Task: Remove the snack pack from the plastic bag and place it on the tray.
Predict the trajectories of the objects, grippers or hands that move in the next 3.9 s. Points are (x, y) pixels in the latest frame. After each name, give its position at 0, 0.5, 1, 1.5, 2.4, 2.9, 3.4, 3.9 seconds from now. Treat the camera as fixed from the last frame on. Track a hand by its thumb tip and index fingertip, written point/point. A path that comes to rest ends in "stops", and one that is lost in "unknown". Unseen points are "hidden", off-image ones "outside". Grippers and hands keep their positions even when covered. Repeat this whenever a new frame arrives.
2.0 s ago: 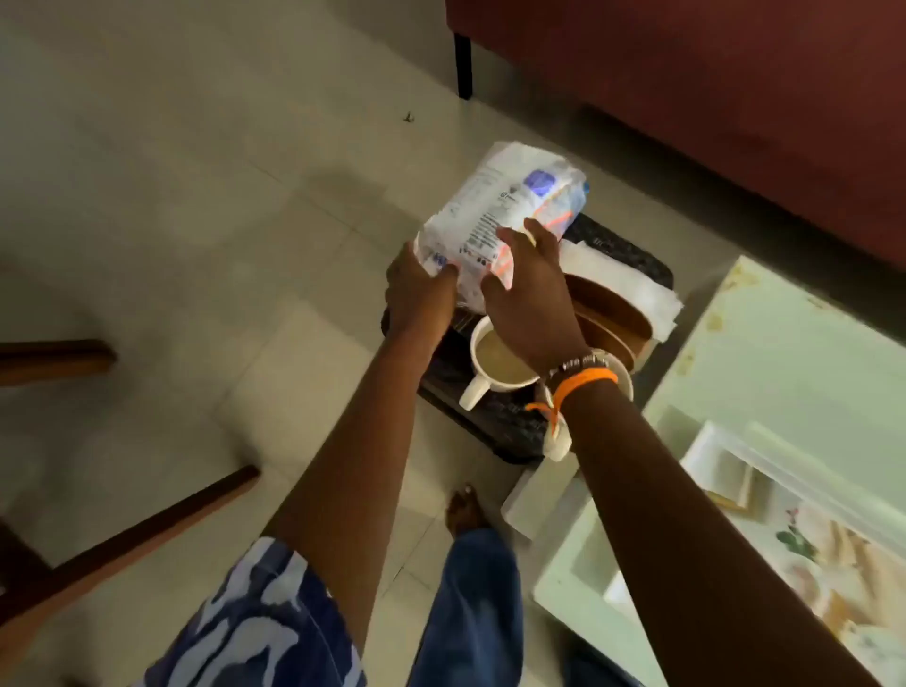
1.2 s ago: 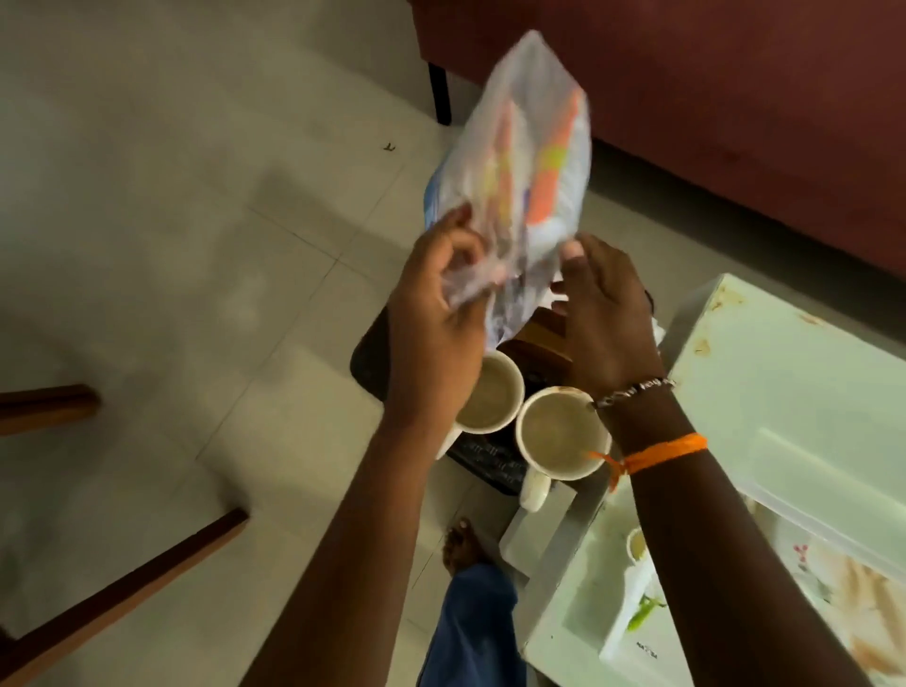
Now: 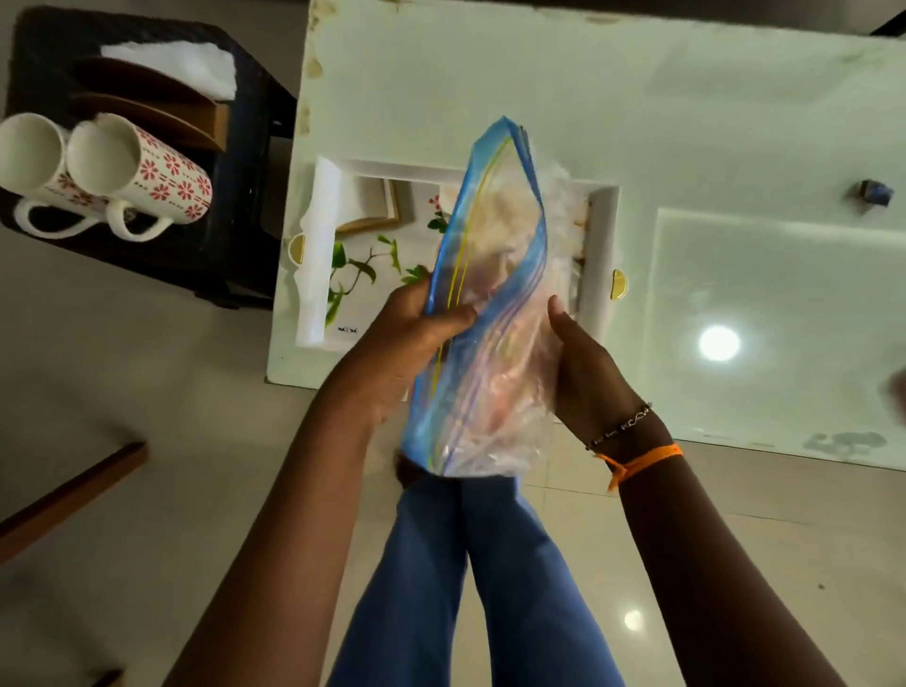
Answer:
clear zip bag with blue seal: (493, 305) (358, 356) (310, 418) (296, 438) (412, 383) (396, 399) (335, 438) (353, 417)
orange Kurkure snack pack: hidden hidden (303, 404) (327, 353) (627, 325) (591, 336) (575, 337) (575, 337)
left hand: (480, 311)/(493, 274) (357, 357)/(353, 317) (198, 417)/(214, 377) (211, 437)/(195, 374) (433, 397)/(414, 317) (407, 429)/(390, 346) (264, 473)/(232, 391) (322, 451)/(300, 367)
right hand: (538, 305)/(500, 303) (413, 359)/(418, 332) (272, 422)/(270, 407) (270, 414)/(286, 410) (618, 373)/(640, 324) (585, 405)/(576, 377) (312, 416)/(305, 391) (337, 410)/(336, 435)

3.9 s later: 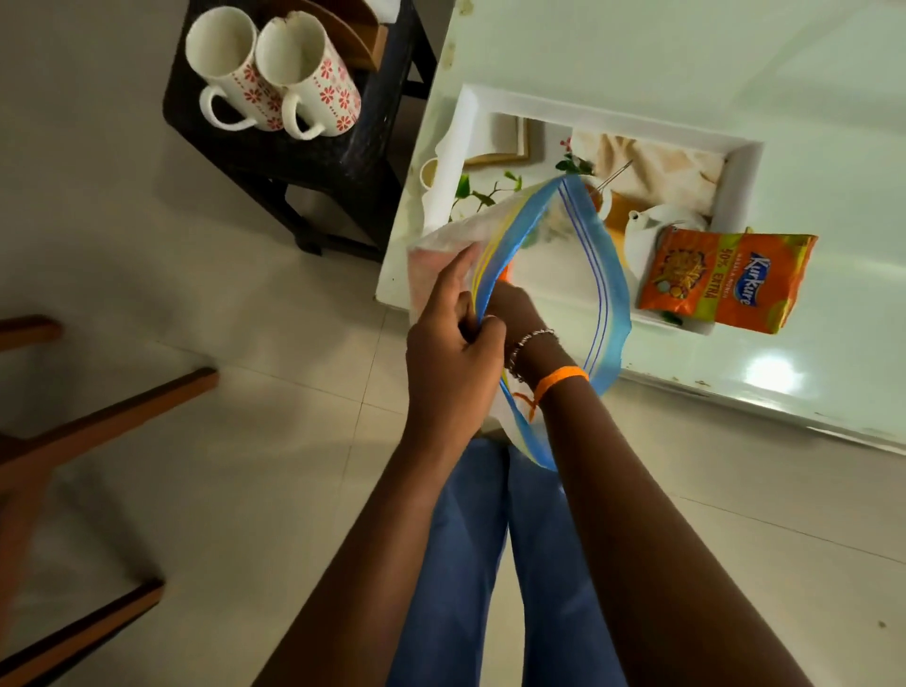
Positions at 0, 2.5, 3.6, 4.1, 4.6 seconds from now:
clear zip bag with blue seal: (527, 290) (482, 268) (510, 261) (525, 292) (450, 315)
orange Kurkure snack pack: hidden (405, 288) (617, 154) (635, 148) (635, 148)
orange Kurkure snack pack: hidden hidden (446, 296) (460, 305) (425, 309)
left hand: (493, 318)/(481, 238) (487, 283)/(475, 224) (558, 262)/(528, 184) (572, 322)/(526, 222) (479, 343)/(466, 271)
right hand: (471, 311)/(474, 330) (468, 281)/(452, 283) (693, 148)/(682, 119) (526, 328)/(523, 331) (462, 327)/(458, 331)

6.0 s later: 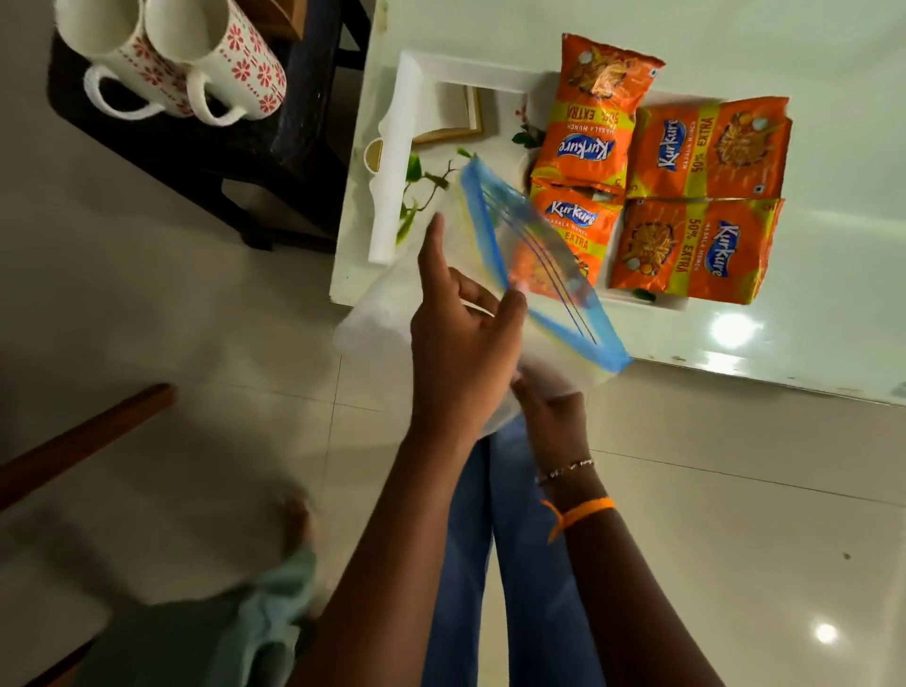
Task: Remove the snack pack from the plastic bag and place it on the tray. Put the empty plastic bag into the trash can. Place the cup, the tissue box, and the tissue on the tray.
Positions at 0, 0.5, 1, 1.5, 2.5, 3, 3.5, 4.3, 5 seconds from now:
clear zip bag with blue seal: (481, 297) (658, 344) (862, 430) outside outside outside outside outside hidden
left hand: (515, 281)/(444, 212) (530, 292)/(539, 295) (721, 402)/(762, 308) outside outside outside outside outside (802, 352)/(849, 333)
right hand: (509, 375)/(511, 357) (748, 354)/(721, 325) (891, 472)/outside outside outside outside outside outside (879, 359)/(859, 349)

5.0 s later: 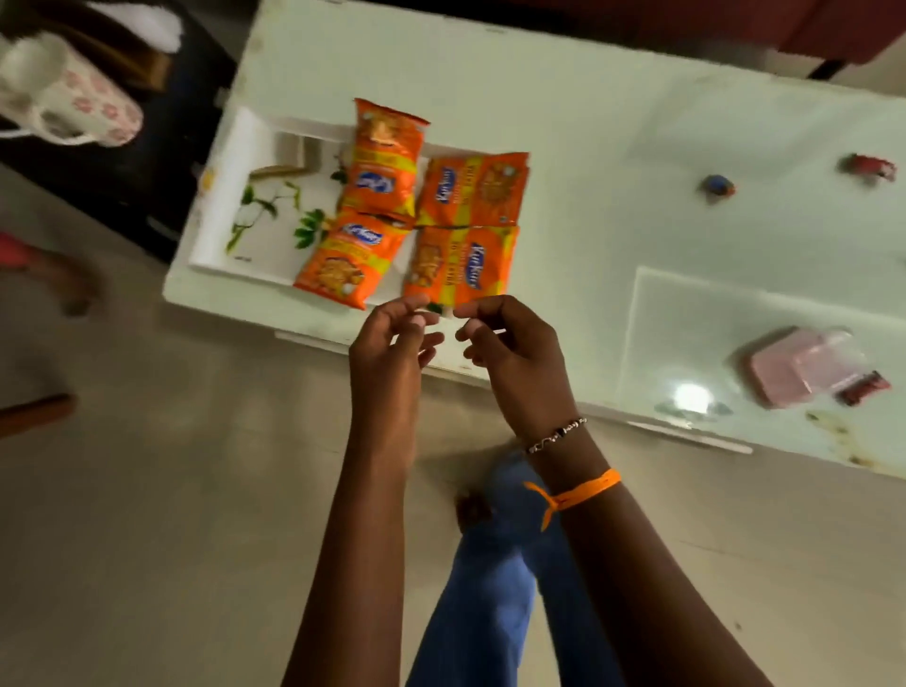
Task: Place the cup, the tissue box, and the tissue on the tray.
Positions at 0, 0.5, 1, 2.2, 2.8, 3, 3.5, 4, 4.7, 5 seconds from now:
white mug with red flowers: (11, 96) (11, 96) (11, 96) (58, 129) (212, 206) (219, 214) (232, 234) stops
chipped white mug with red flowers: (74, 92) (74, 92) (74, 92) (124, 129) (288, 221) (290, 227) (280, 229) stops
wooden tissue holder: (106, 50) (106, 50) (106, 50) (106, 50) (106, 50) (106, 50) (106, 50) (106, 50) (123, 73) (188, 113)
left hand: (421, 319)/(435, 299) (195, 245)/(199, 223) (31, 179)/(25, 155) (20, 158)/(33, 162) (173, 228)/(189, 239) (184, 238)/(198, 248) (159, 224)/(171, 220) (69, 110)/(81, 104) (32, 47)/(31, 38) (84, 60)/(81, 50)
right hand: (474, 326)/(453, 315) (234, 233)/(206, 223) (88, 156)/(59, 150) (97, 159)/(116, 182) (266, 252)/(271, 273) (265, 264)/(270, 283) (255, 223)/(267, 243) (121, 109)/(110, 109) (79, 45)/(86, 5) (146, 79)/(160, 47)

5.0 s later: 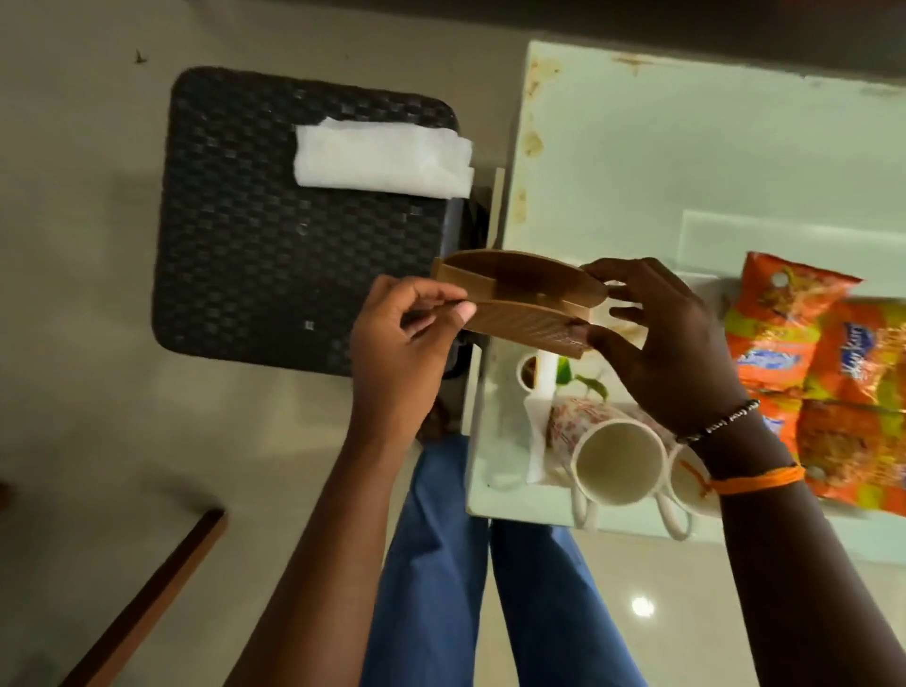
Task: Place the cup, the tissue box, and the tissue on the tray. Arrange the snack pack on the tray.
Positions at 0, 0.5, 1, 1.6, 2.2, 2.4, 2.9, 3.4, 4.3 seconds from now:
wooden tissue holder: (518, 299) (630, 369) (628, 380) (607, 375) stops
folded white tissue: (384, 159) (384, 159) (384, 159) (384, 159) (446, 203) (530, 286) (685, 387) (695, 406) (695, 406)
left hand: (465, 304)/(463, 292) (576, 393)/(592, 374) (562, 393)/(582, 379) (376, 249)/(386, 224) (347, 219)/(343, 216) (445, 289)/(438, 258) (593, 387)/(611, 364) (611, 389)/(638, 347) (844, 291)/(818, 265)
right hand: (571, 327)/(578, 270) (706, 407)/(700, 352) (691, 412)/(687, 366) (454, 208)/(457, 173) (490, 224)/(496, 198) (581, 303)/(585, 257) (735, 398)/(743, 379) (799, 424)/(794, 394) (791, 401)/(792, 343)

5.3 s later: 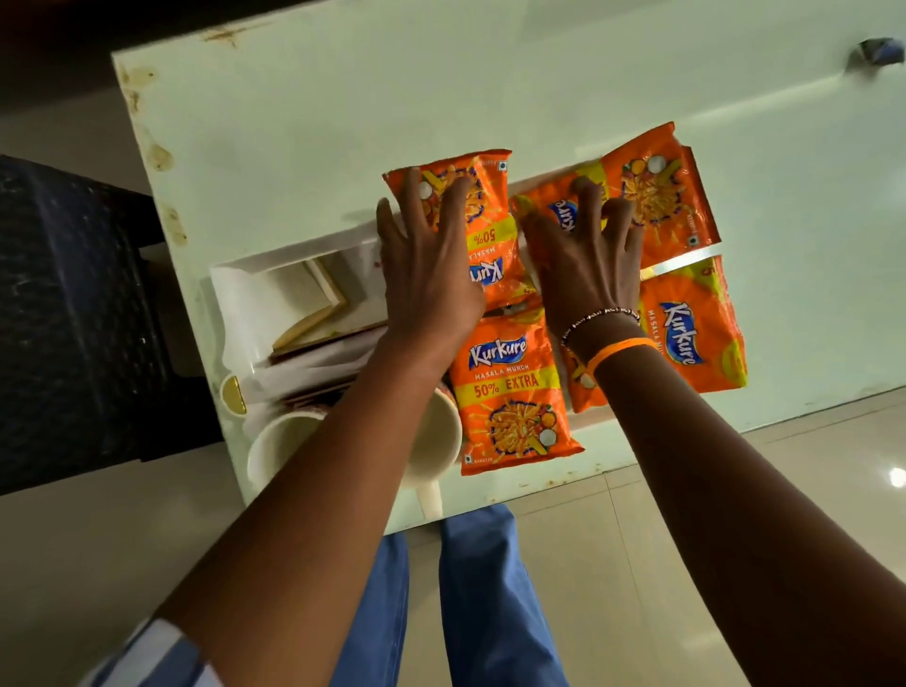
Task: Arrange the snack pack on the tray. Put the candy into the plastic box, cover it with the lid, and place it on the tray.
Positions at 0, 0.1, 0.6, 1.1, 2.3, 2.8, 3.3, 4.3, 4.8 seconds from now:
orange Kurkure snack pack: (672, 334) (672, 334) (648, 339) (648, 327) (642, 341) (655, 322) (798, 139) (822, 110) (822, 110)
orange Kurkure snack pack: (616, 205) (628, 208) (614, 214) (614, 214) (609, 223) (626, 199) outside outside outside
orange Kurkure snack pack: (460, 231) (465, 232) (464, 235) (464, 235) (465, 239) (479, 216) (626, 22) outside outside
orange Kurkure snack pack: (510, 388) (510, 388) (503, 383) (512, 385) (516, 390) (529, 370) (666, 194) (687, 158) (687, 158)
white mug with red flowers: (287, 450) (287, 450) (287, 450) (287, 450) (306, 460) (314, 434) (467, 230) (520, 177) (520, 177)
chipped white mug with red flowers: (429, 432) (429, 432) (429, 432) (429, 432) (413, 425) (423, 399) (573, 202) (612, 152) (612, 152)
wooden tissue holder: (326, 365) (326, 365) (326, 365) (326, 365) (349, 349) (356, 328) (488, 145) (535, 93) (535, 93)
folded white tissue: (319, 368) (319, 368) (319, 368) (319, 368) (339, 367) (348, 340) (495, 140) (532, 98) (532, 98)
white printed serving tray: (432, 333) (432, 333) (432, 333) (432, 333) (437, 330) (450, 315) (587, 134) (635, 99) (635, 99)
left hand: (469, 277)/(462, 176) (474, 274)/(470, 174) (561, 429)/(546, 339) (580, 426)/(558, 340) (304, 506)/(299, 472) (311, 481)/(299, 453) (446, 311)/(425, 286) (553, 305)/(556, 290) outside
right hand: (545, 241)/(539, 208) (559, 249)/(549, 203) (571, 358)/(562, 311) (568, 356)/(558, 320) (631, 413)/(643, 373) (650, 385)/(665, 355) (779, 225)/(788, 190) (844, 220)/(837, 201) outside

